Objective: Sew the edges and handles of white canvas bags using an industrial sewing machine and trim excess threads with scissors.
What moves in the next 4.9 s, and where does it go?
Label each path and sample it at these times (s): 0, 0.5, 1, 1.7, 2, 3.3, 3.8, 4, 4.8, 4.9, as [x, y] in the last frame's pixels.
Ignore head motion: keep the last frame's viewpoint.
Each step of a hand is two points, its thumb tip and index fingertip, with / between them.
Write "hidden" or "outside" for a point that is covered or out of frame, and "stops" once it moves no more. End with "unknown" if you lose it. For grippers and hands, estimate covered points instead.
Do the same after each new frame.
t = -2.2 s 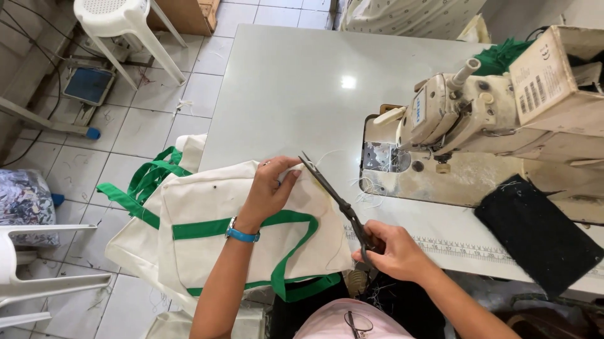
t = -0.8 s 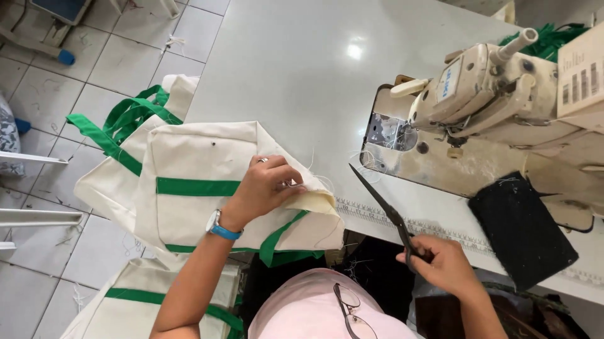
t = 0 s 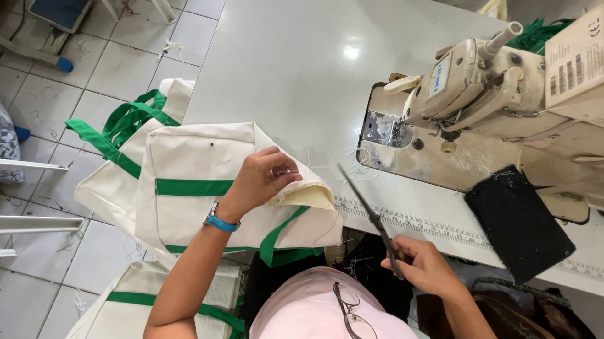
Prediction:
large black scissors: [377, 222] [354, 218] [399, 225] [366, 244] [363, 240] [436, 254] [528, 228] [505, 212] [493, 203] [490, 203]
white canvas tote bag with green handles: [231, 193] [231, 195] [238, 194] [243, 194] [244, 193] [248, 192] stops
left hand: [300, 175]/[294, 174] [322, 174]/[314, 173] [331, 177]/[326, 159] [342, 181]/[337, 183] [345, 179]/[341, 181] [336, 137]/[342, 143] [328, 102]/[329, 90] [404, 158]/[389, 131] [359, 137]/[347, 119] [348, 149]/[343, 140]
right hand: [383, 263]/[398, 265] [370, 264]/[397, 255] [405, 265]/[424, 268] [371, 276]/[384, 281] [370, 273]/[379, 278] [442, 297]/[451, 303] [525, 262]/[531, 266] [502, 244]/[503, 242] [489, 239]/[501, 249] [493, 240]/[502, 249]

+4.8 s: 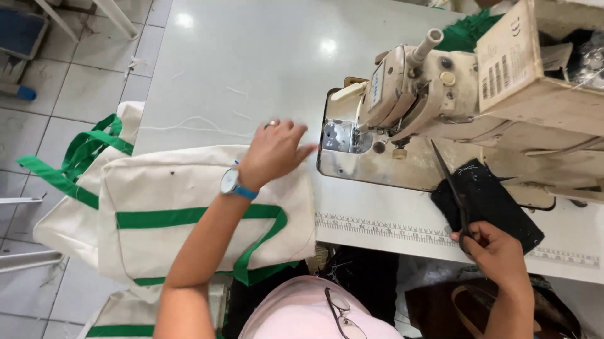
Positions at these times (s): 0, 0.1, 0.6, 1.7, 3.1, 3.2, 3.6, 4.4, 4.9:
large black scissors: [461, 202] [458, 201] [380, 230] [377, 226] [426, 228] [468, 223] [499, 194] [494, 201] [494, 201]
white canvas tote bag with green handles: [208, 218] [207, 218] [197, 224] [154, 240] [154, 240] [154, 240] [165, 189] [149, 166] [117, 197]
left hand: [317, 150]/[304, 132] [304, 165]/[298, 155] [254, 233]/[250, 227] [149, 194]/[168, 198] [208, 55]/[194, 33] [243, 110]/[227, 77] [238, 122]/[236, 91] [252, 221]/[251, 205] [90, 163]/[91, 140]
right hand: [460, 238]/[472, 248] [464, 239]/[473, 248] [393, 271]/[389, 262] [389, 268]/[397, 268] [428, 268]/[423, 259] [462, 260]/[458, 254] [492, 231]/[506, 228] [330, 228]/[331, 222] [256, 158]/[289, 120]

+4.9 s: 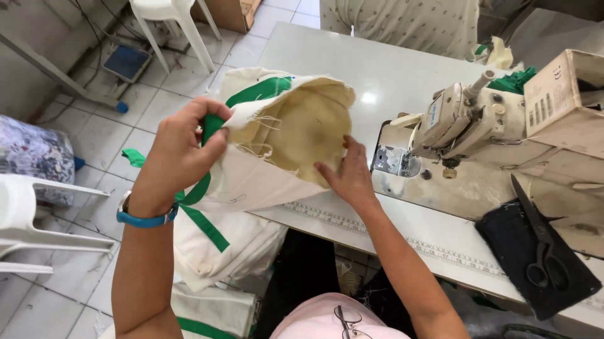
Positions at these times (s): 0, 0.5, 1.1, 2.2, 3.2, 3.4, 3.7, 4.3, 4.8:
white canvas tote bag with green handles: [274, 141] [237, 138] [239, 118] [284, 164] [319, 176] [329, 187] [330, 189] [335, 187] [342, 174]
left hand: [226, 137]/[229, 122] [153, 86]/[156, 78] [183, 80]/[186, 68] [348, 263]/[347, 257] [356, 190]/[367, 190] [371, 197]/[380, 192] [371, 196]/[378, 192] [366, 183]/[362, 181] [390, 200]/[400, 196]
right hand: [319, 164]/[349, 138] [329, 127]/[307, 126] [348, 182]/[332, 170] [377, 203]/[373, 206] [396, 221]/[393, 214] [404, 227]/[406, 214] [388, 238]/[395, 236] [374, 211]/[376, 206] [383, 214]/[383, 205]

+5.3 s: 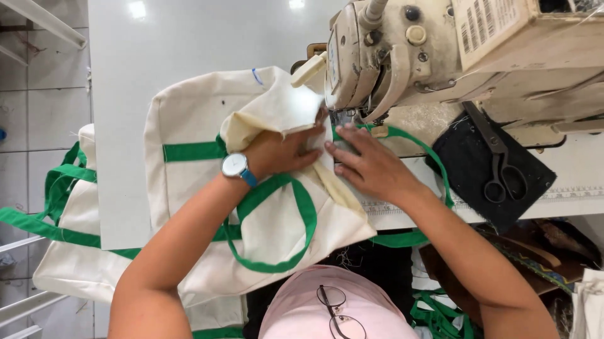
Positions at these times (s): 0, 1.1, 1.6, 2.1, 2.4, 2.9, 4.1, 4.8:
white canvas tote bag with green handles: [247, 174] [247, 168] [249, 169] [250, 162] [252, 171] [256, 178] [243, 164] [239, 160]
left hand: [329, 152]/[329, 127] [327, 137]/[326, 111] [326, 136]/[325, 110] [317, 135]/[321, 102] [318, 141]/[320, 114] [352, 251]/[331, 214] [256, 125]/[249, 112] [330, 222]/[331, 188]
right hand: [335, 171]/[325, 147] [372, 102]/[370, 93] [378, 130]/[379, 117] [533, 132]/[534, 126] [526, 141]/[534, 129] [384, 204]/[376, 178] [336, 219]/[338, 219] [336, 211]/[339, 208]

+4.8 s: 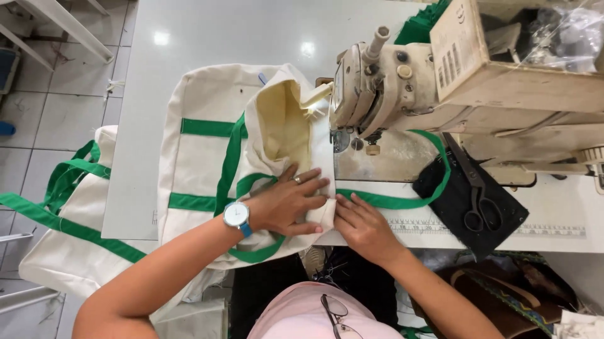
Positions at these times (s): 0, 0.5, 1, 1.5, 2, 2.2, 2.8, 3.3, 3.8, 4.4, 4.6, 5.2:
white canvas tote bag with green handles: [245, 165] [249, 114] [253, 107] [248, 120] [249, 122] [241, 142] [259, 166] [248, 125] [251, 144] [257, 152] [229, 150] [229, 167]
left hand: [321, 231]/[325, 200] [319, 181]/[321, 156] [286, 121]/[279, 99] [287, 179]/[294, 153] [241, 196]/[249, 184] [288, 251]/[289, 242] [195, 212]/[181, 198] [146, 142]/[150, 139] [172, 158]/[144, 142] [164, 140]/[163, 140] [121, 179]/[119, 180] [301, 220]/[294, 209]
right hand: [328, 220]/[331, 219] [326, 174]/[331, 174] [334, 158]/[340, 163] [333, 164]/[331, 150] [335, 162]/[331, 151] [329, 172]/[322, 157] [338, 240]/[342, 228] [327, 211]/[320, 216] [295, 264]/[300, 254] [299, 268]/[304, 265] [309, 268]/[313, 272] [311, 265]/[314, 262]

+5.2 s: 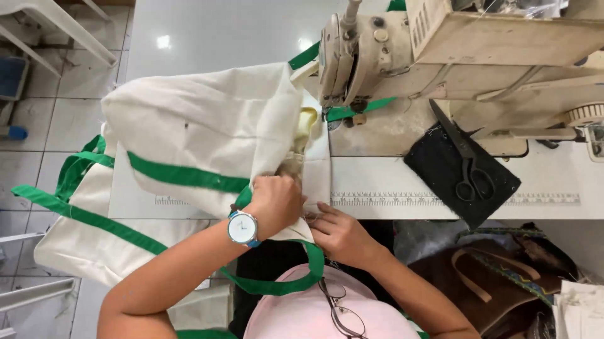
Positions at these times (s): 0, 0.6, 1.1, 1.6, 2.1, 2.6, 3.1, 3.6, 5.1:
white canvas tote bag with green handles: [226, 146] [226, 148] [226, 150] [222, 139] [222, 115] [220, 86] [217, 83] [227, 162] [234, 177]
left hand: [298, 198]/[291, 188] [310, 175]/[300, 153] [316, 180]/[328, 166] [309, 172]/[311, 167] [307, 148]/[316, 135] [303, 117]/[315, 100] [297, 81]/[290, 77] [299, 261]/[291, 254] [343, 232]/[349, 220]
right hand: [306, 233]/[309, 232] [317, 232]/[323, 234] [318, 231]/[319, 232] [312, 225]/[310, 220] [311, 188]/[307, 190] [315, 158]/[313, 157] [320, 147]/[319, 142] [314, 144]/[306, 136] [334, 196]/[328, 194]

